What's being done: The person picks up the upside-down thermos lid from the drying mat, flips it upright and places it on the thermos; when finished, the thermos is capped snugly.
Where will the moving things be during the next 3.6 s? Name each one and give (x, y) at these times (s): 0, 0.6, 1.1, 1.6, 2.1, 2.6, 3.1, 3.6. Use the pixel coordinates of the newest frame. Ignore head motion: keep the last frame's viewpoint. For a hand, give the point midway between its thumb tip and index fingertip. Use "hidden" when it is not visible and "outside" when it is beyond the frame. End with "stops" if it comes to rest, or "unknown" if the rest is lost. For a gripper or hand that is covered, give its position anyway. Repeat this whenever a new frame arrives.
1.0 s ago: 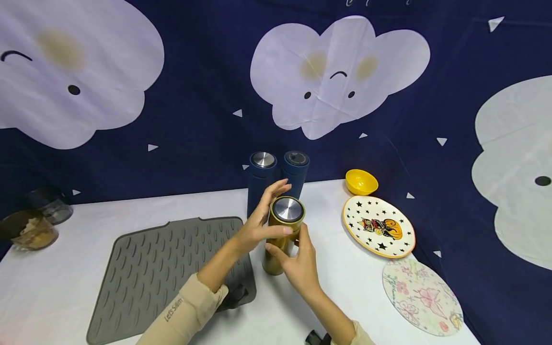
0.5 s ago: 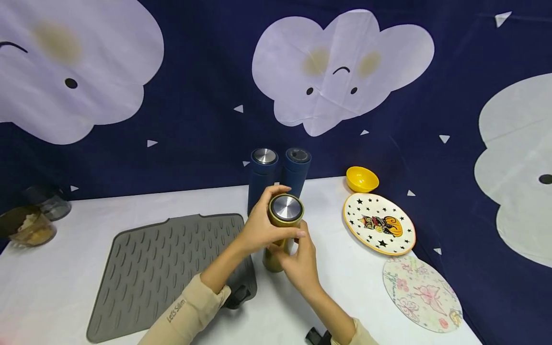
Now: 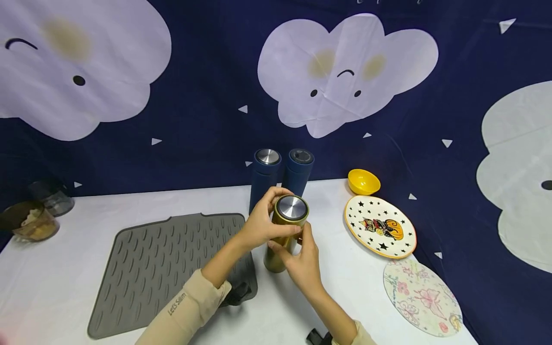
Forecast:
gold thermos lid with silver top: (291, 213) (291, 212) (291, 213) (291, 213) (291, 214) (290, 214) (290, 213) (306, 204)
gold thermos body: (279, 249) (279, 249) (279, 250) (279, 250) (279, 250) (278, 250) (278, 250) (290, 240)
right hand: (281, 232) (280, 232) (281, 234) (282, 235) (283, 237) (281, 234) (280, 235) (291, 225)

